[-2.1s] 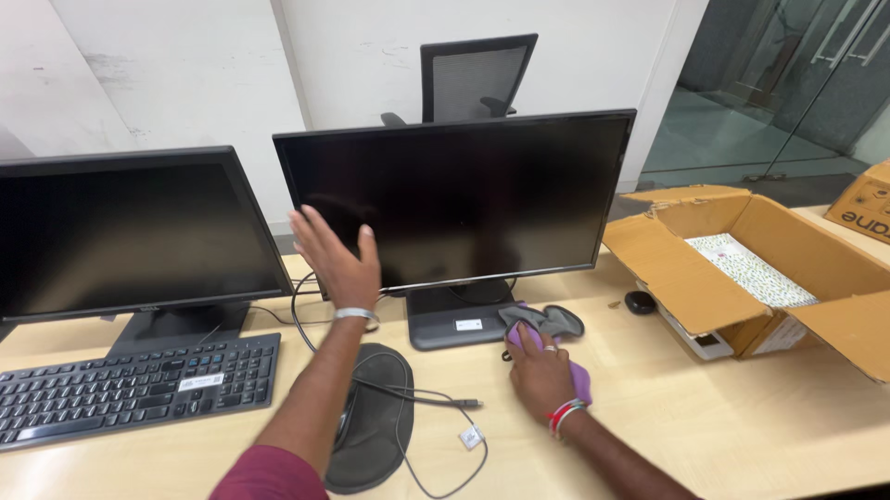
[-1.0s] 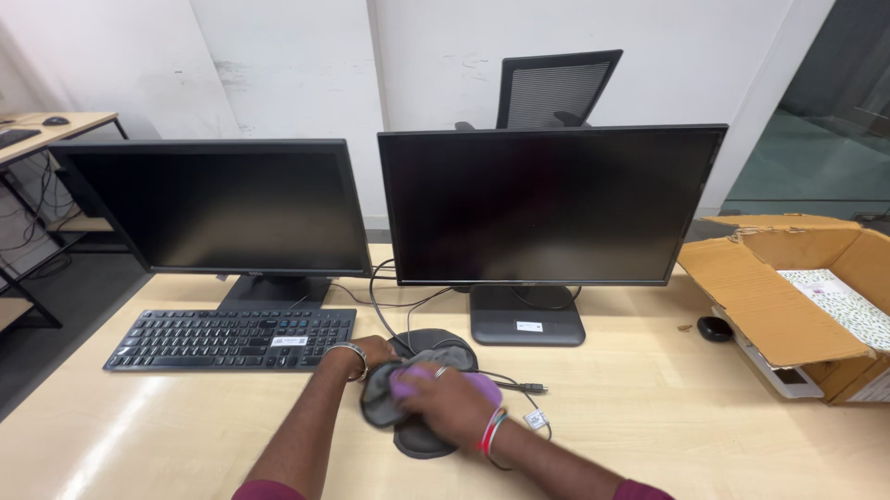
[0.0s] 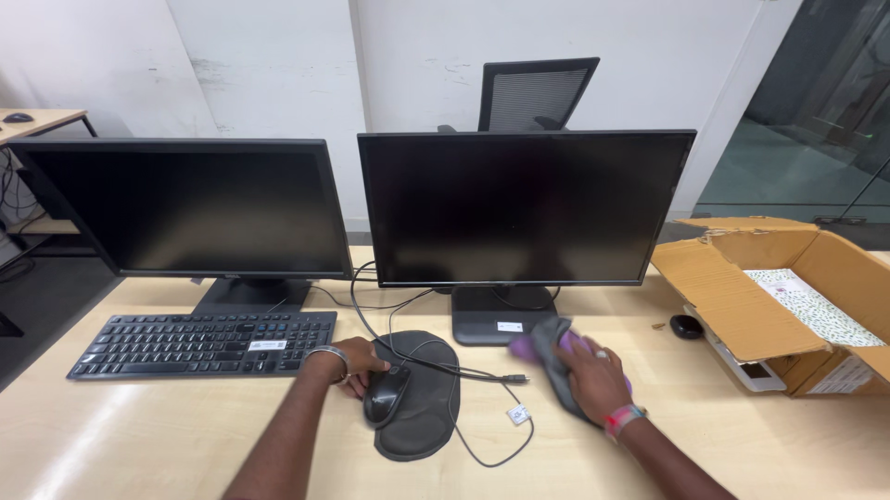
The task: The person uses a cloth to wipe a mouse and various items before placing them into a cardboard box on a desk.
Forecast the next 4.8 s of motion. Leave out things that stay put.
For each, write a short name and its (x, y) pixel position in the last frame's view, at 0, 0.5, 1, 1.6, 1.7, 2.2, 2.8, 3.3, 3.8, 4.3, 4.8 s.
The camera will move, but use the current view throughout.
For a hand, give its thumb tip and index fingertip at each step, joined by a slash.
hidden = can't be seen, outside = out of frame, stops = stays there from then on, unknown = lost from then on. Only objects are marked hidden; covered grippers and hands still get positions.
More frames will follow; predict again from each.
purple and grey cloth: (559, 356) (621, 375) (647, 305) (624, 366) (652, 356) (644, 365) (640, 338) (645, 335) (648, 349) (709, 390) (706, 394)
small black earbud case: (686, 326) (686, 326) (686, 326) (686, 326) (686, 326) (686, 326) (686, 326) hidden hidden hidden (678, 346)
left hand: (387, 366)/(370, 378) (580, 391)/(571, 364) (597, 406)/(576, 359) (595, 407)/(572, 359) (597, 406)/(574, 357) (593, 380)/(578, 345) (598, 373)/(578, 348) (580, 360)/(588, 335) (595, 351)/(589, 329) (669, 344)/(641, 307) (646, 357)/(644, 333)
right hand: (585, 368)/(564, 338) (609, 402)/(622, 367) (655, 323)/(656, 307) (640, 398)/(623, 369) (663, 391)/(653, 360) (661, 398)/(645, 367) (653, 364)/(636, 339) (656, 362)/(643, 339) (664, 382)/(647, 353) (701, 419)/(690, 399) (732, 419)/(715, 388)

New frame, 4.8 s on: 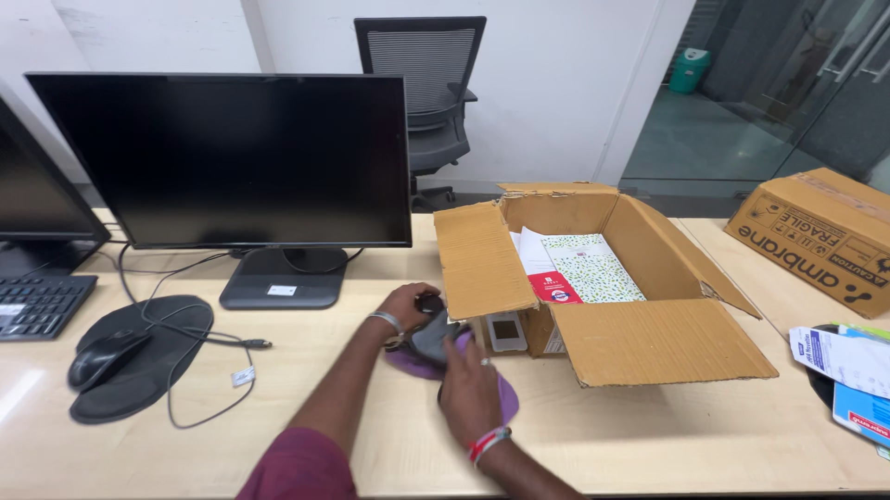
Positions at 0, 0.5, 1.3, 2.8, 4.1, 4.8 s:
purple and grey cloth: (438, 349) (416, 347) (435, 393) (453, 310) (400, 297) (423, 314)
small black earbud case: (430, 303) (387, 297) (301, 332) stops
white remote control: (505, 331) (505, 331) (505, 331) (425, 307) (388, 323) (401, 311)
left hand: (432, 316)/(436, 293) (395, 308)/(393, 283) (467, 308)/(460, 285) (426, 332)/(407, 304) (388, 293)/(406, 294) (398, 293)/(405, 290)
right hand: (454, 372)/(450, 343) (425, 361)/(412, 340) (448, 406)/(439, 381) (468, 302)/(471, 294) (398, 333)/(398, 294) (422, 290)/(419, 295)

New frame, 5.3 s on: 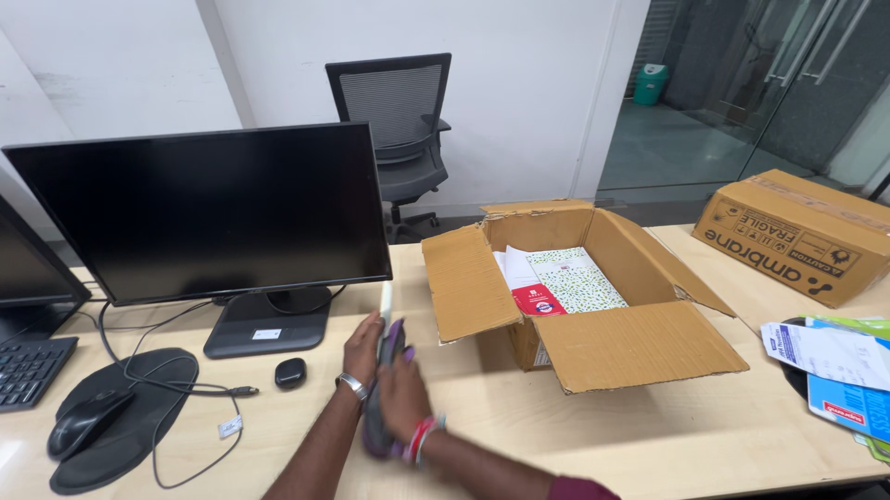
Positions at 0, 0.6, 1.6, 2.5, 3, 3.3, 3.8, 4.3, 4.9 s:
purple and grey cloth: (385, 382) (388, 340) (412, 319) (400, 315) (391, 369) (391, 362) (408, 337) (389, 378) (416, 396)
white remote control: (384, 312) (365, 390) (390, 375) (382, 375) (388, 317) (385, 311) (399, 294) (383, 319) (393, 337)
left hand: (379, 321)/(377, 312) (389, 360)/(378, 343) (384, 326)/(407, 341) (393, 329)/(408, 340) (370, 318)/(396, 319) (365, 313)/(393, 312) (374, 306)/(395, 302) (366, 312)/(392, 310) (375, 313)/(400, 314)
right hand: (383, 366)/(390, 352) (397, 351)/(383, 329) (414, 344)/(400, 313) (403, 329)/(398, 305) (382, 408)/(361, 372) (387, 409)/(361, 377) (390, 371)/(372, 336) (392, 394)/(373, 367) (428, 349)/(418, 346)

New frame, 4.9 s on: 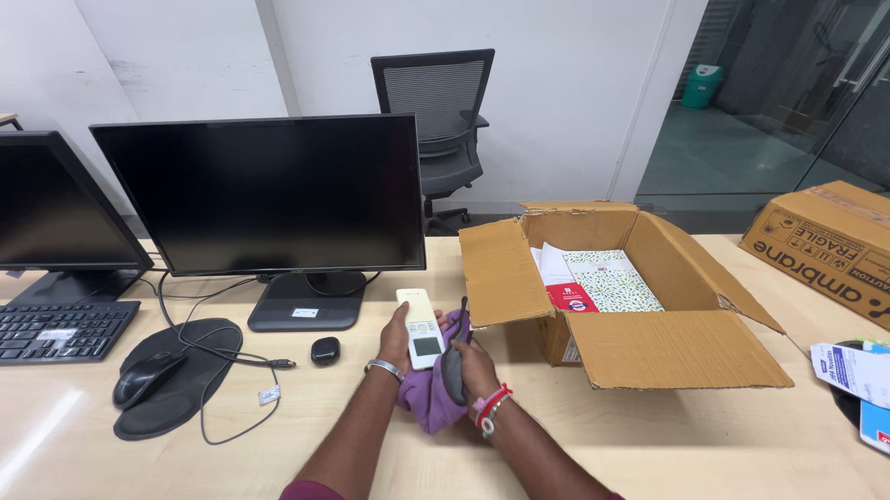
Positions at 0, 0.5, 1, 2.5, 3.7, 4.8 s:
purple and grey cloth: (441, 385) (468, 351) (487, 374) (667, 386) (733, 330) (634, 231)
white remote control: (420, 328) (394, 321) (382, 329) (367, 343) stops
stack of red cards: (570, 299) (570, 299) (570, 299) (570, 299) (570, 299) (531, 320)
left hand: (405, 302)/(428, 306) (408, 305)/(402, 287) (401, 321)/(394, 296) (543, 287)/(538, 288) (533, 257)/(520, 230) (540, 309)/(523, 295)
right hand: (455, 340)/(445, 337) (478, 375)/(464, 349) (480, 412)/(472, 384) (652, 396)/(634, 377) (714, 320)/(718, 313) (635, 245)/(633, 228)

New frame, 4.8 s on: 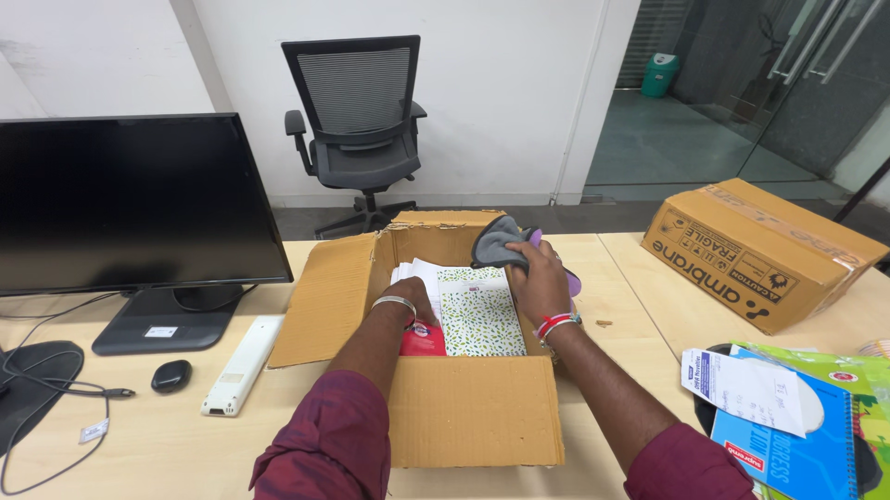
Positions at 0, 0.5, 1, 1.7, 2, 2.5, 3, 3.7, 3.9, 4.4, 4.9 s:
purple and grey cloth: (512, 247) (509, 251) (508, 247) (502, 283) (511, 275) (465, 239) (465, 281) (480, 288) (519, 263) (460, 269) (461, 298)
stack of red cards: (423, 339) (427, 341) (422, 308) (470, 240) (463, 250) (458, 272) (457, 263) (456, 250) (455, 260) (451, 257) (448, 255)
left hand: (433, 327)/(421, 309) (433, 336)/(420, 319) (422, 286)/(414, 281) (462, 223)/(474, 224) (462, 233)/(468, 212) (462, 225)/(490, 233) (457, 229)/(472, 236) (443, 222)/(462, 223) (433, 222)/(457, 219) (437, 232)/(460, 238) (437, 237)/(455, 242)
right hand: (513, 264)/(511, 244) (510, 272)/(507, 251) (513, 271)/(510, 249) (490, 243)/(497, 235) (497, 263)/(504, 246) (472, 249)/(461, 215) (453, 282)/(452, 269) (486, 268)/(481, 260) (520, 249)/(526, 239) (447, 288)/(445, 274) (456, 317)/(443, 294)

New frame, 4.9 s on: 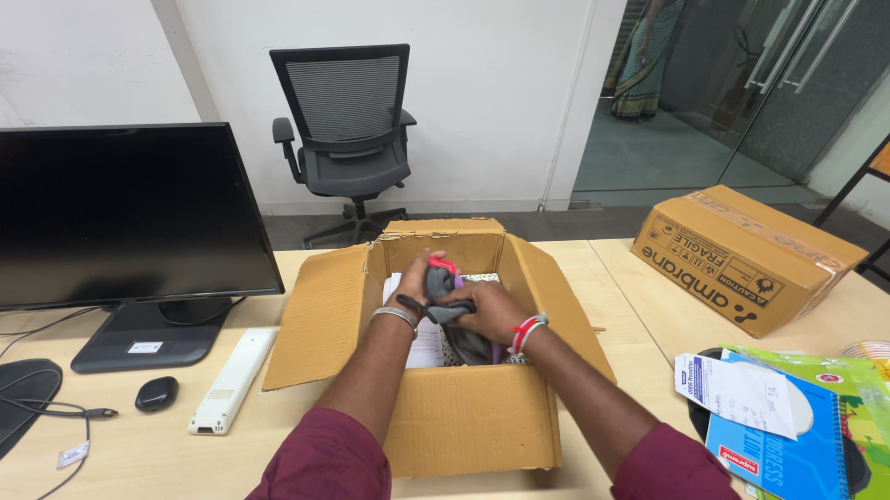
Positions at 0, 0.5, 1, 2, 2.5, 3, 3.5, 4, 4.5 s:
purple and grey cloth: (456, 306) (496, 304) (487, 308) (736, 378) (749, 411) (701, 371) (707, 345) (685, 375) (615, 329)
stack of red cards: (441, 262) (425, 257) (417, 317) (410, 323) stops
white paper receipt: (736, 393) (736, 393) (736, 393) (736, 393) (724, 379) (700, 388) (668, 356) (583, 278) (418, 293)
left hand: (429, 244)/(447, 249) (428, 252)/(411, 252) (426, 295)/(403, 271) (644, 359)/(612, 348) (657, 371)/(642, 362) (655, 356)/(660, 339) (632, 332)/(648, 327) (551, 249)/(558, 244) (396, 272)/(387, 266)
right hand: (452, 325)/(437, 302) (507, 287)/(494, 261) (495, 300)/(493, 277) (770, 346)/(768, 334) (774, 393)/(813, 367) (721, 390)/(712, 353) (735, 361)/(743, 321) (708, 385)/(706, 351) (630, 331)/(626, 299)

